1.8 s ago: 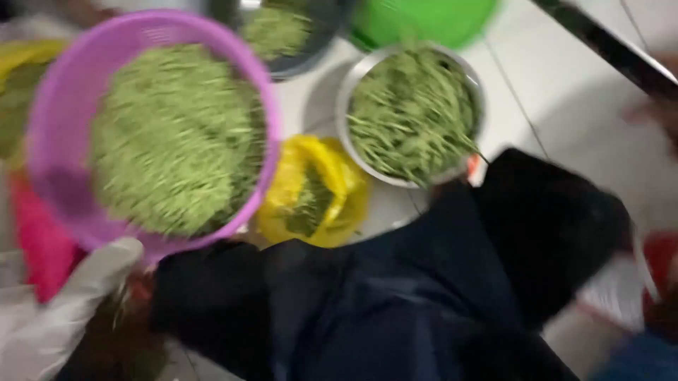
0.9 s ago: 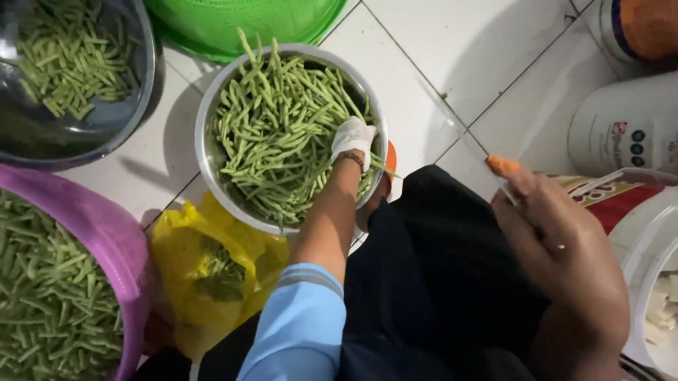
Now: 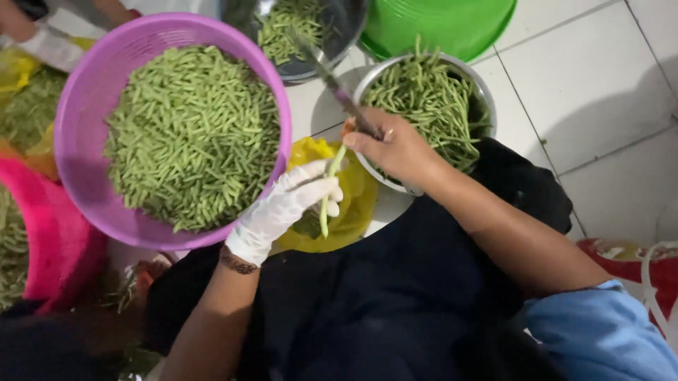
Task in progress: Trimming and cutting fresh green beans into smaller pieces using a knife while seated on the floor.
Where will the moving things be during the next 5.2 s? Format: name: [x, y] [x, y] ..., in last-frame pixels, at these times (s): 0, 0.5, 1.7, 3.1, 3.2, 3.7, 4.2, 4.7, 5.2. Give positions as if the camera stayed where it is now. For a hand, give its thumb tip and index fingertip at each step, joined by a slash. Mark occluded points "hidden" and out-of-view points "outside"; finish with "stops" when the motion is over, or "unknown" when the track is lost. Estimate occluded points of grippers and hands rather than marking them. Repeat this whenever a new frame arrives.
kitchen knife with white handle: [341, 95] [308, 175] [268, 155] [250, 150] [258, 152] [239, 150] [276, 118] [596, 96] [660, 136]
green bean: [328, 188] [301, 218] [218, 162] [231, 156] [248, 158] [253, 149] hidden hidden hidden
left hand: [327, 184]/[344, 169] [312, 188]/[318, 178] [222, 156]/[214, 153] [237, 148]/[223, 150] [250, 150]/[234, 155] [252, 159]/[241, 156] [202, 162]/[121, 140] [344, 158]/[331, 131] [429, 140]/[431, 132]
right hand: [348, 134]/[348, 128] [323, 184]/[309, 152] [288, 167]/[275, 144] [278, 170]/[259, 124] [271, 164]/[250, 127] [256, 165]/[242, 131] [278, 97]/[261, 111] [645, 84]/[585, 82] outside/[641, 105]

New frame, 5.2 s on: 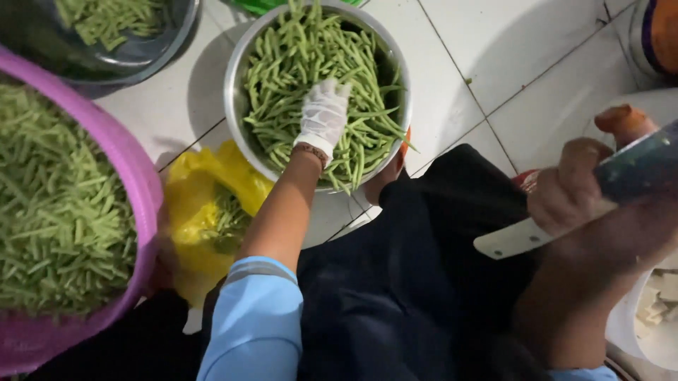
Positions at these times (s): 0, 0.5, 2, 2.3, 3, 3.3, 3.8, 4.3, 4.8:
kitchen knife with white handle: [630, 178] [588, 135] hidden [530, 157] [329, 206] [228, 231] [214, 242] [203, 223] [241, 252]
green bean: hidden hidden hidden hidden [257, 112] [227, 265] [209, 278] [192, 289] [83, 285]
left hand: [343, 100]/[344, 88] [391, 136]/[388, 116] [323, 214]/[306, 208] [295, 157]/[283, 150] [258, 125]/[253, 118] [234, 224]/[228, 207] [221, 282]/[219, 270] [198, 280]/[192, 273] [74, 289]/[74, 286]
right hand: [666, 160]/[604, 119] [617, 136]/[597, 79] unknown

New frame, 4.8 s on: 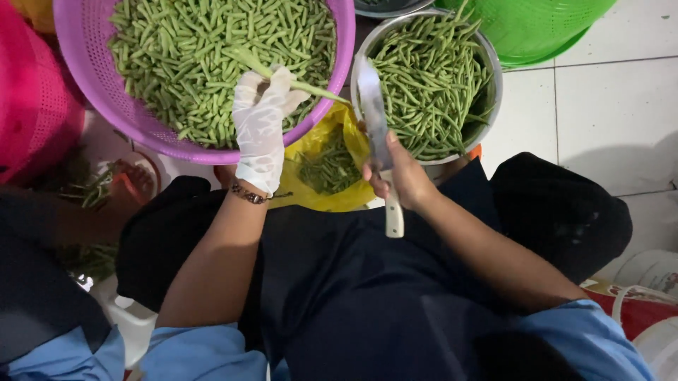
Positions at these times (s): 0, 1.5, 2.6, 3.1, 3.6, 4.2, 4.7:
kitchen knife with white handle: [378, 138] [408, 76] [310, 96] [308, 32] [261, 94] [408, 42] [393, 55]
green bean: [288, 83] [332, 114] [308, 130] [288, 98] [273, 104] hidden hidden
left hand: [284, 80]/[282, 80] [326, 113]/[343, 87] [305, 121]/[314, 116] [278, 119]/[285, 105] [267, 113]/[272, 102] [253, 73]/[213, 33] [297, 80]/[290, 48]
right hand: [390, 134]/[363, 177] [426, 62]/[383, 85] [326, 107]/[318, 54] [313, 12]/[296, 50] [280, 100]/[274, 82] [389, 17]/[385, 38] [385, 110]/[387, 102]

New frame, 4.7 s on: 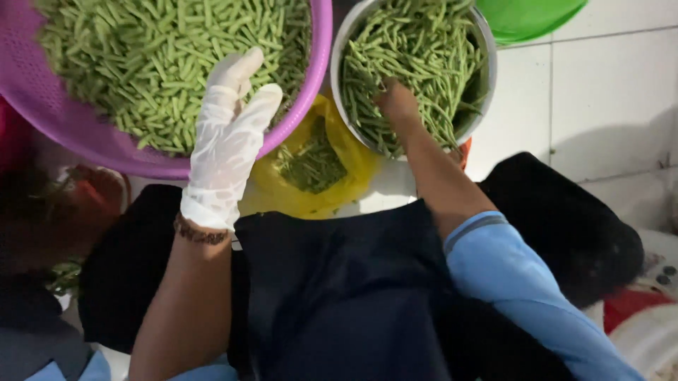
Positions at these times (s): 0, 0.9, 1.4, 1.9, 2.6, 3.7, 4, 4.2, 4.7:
kitchen knife with white handle: [388, 57] [354, 88] [313, 130] [313, 154] [362, 112] [339, 105] [342, 127] [343, 123] [387, 101]
green bean: hidden [317, 117] [323, 140] [304, 130] [277, 115] [316, 131] [316, 155] hidden hidden
left hand: [273, 97]/[263, 56] [323, 111]/[321, 105] [330, 151]/[329, 138] [301, 136]/[315, 112] [265, 102]/[268, 96] [302, 120]/[292, 122] [304, 134]/[312, 109] [314, 160]/[323, 136] [318, 184]/[299, 146]
right hand: [377, 99]/[379, 89] [332, 132]/[341, 99] [345, 150]/[321, 102] [329, 173]/[325, 126] [378, 130]/[346, 139] [360, 114]/[324, 122] [370, 111]/[346, 167] [374, 123]/[356, 174] [379, 103]/[379, 122]

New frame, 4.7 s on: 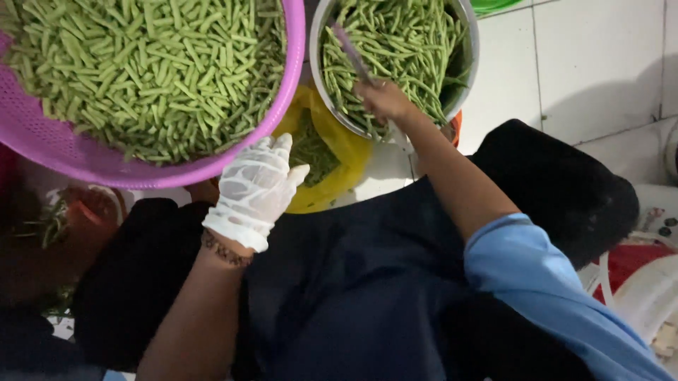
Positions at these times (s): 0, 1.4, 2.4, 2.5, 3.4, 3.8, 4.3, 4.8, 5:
kitchen knife with white handle: [367, 80] [374, 76] [300, 121] [296, 119] [352, 89] [433, 68] [427, 81] [418, 99] [400, 73]
green bean: hidden hidden hidden hidden [316, 154] [297, 149] hidden hidden hidden
green bean: hidden hidden hidden hidden hidden hidden hidden [389, 124] [341, 128]
left hand: [304, 172]/[280, 135] [297, 134]/[268, 98] [312, 124]/[307, 105] [304, 126]/[300, 110] [310, 157]/[319, 131] [305, 161]/[288, 138] [322, 155]/[304, 118] [359, 149]/[381, 128] [338, 138]/[347, 126]
right hand: [359, 83]/[361, 104] [384, 87]/[387, 84] [310, 139]/[300, 77] [302, 143]/[300, 87] [370, 67]/[335, 107] [423, 68]/[411, 67] [405, 105]/[412, 102] [417, 120]/[428, 101] [388, 119]/[392, 91]

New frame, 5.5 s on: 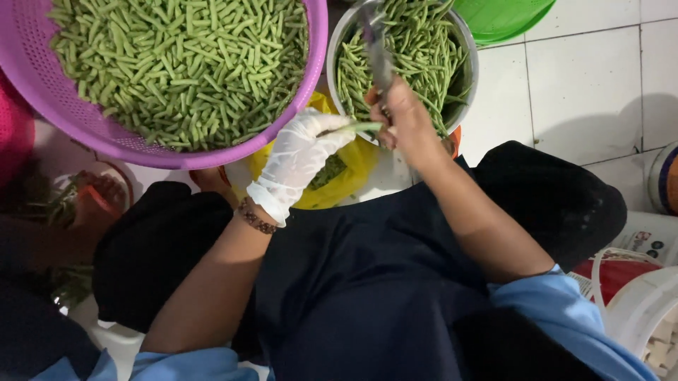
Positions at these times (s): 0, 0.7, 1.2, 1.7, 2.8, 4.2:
kitchen knife with white handle: [381, 79] [362, 97] [362, 99] [354, 68] hidden [412, 46]
green bean: [341, 130] [298, 94] [284, 82] [326, 119] [268, 96] hidden
left hand: [352, 137]/[348, 120] [302, 96]/[284, 82] [281, 81]/[275, 54] [328, 115]/[330, 111] [271, 106]/[275, 94] [305, 105]/[278, 61]
right hand: [385, 94]/[375, 106] [374, 111]/[349, 85] [385, 88]/[344, 115] [371, 79]/[340, 74] [262, 84]/[269, 76] [402, 60]/[403, 65]

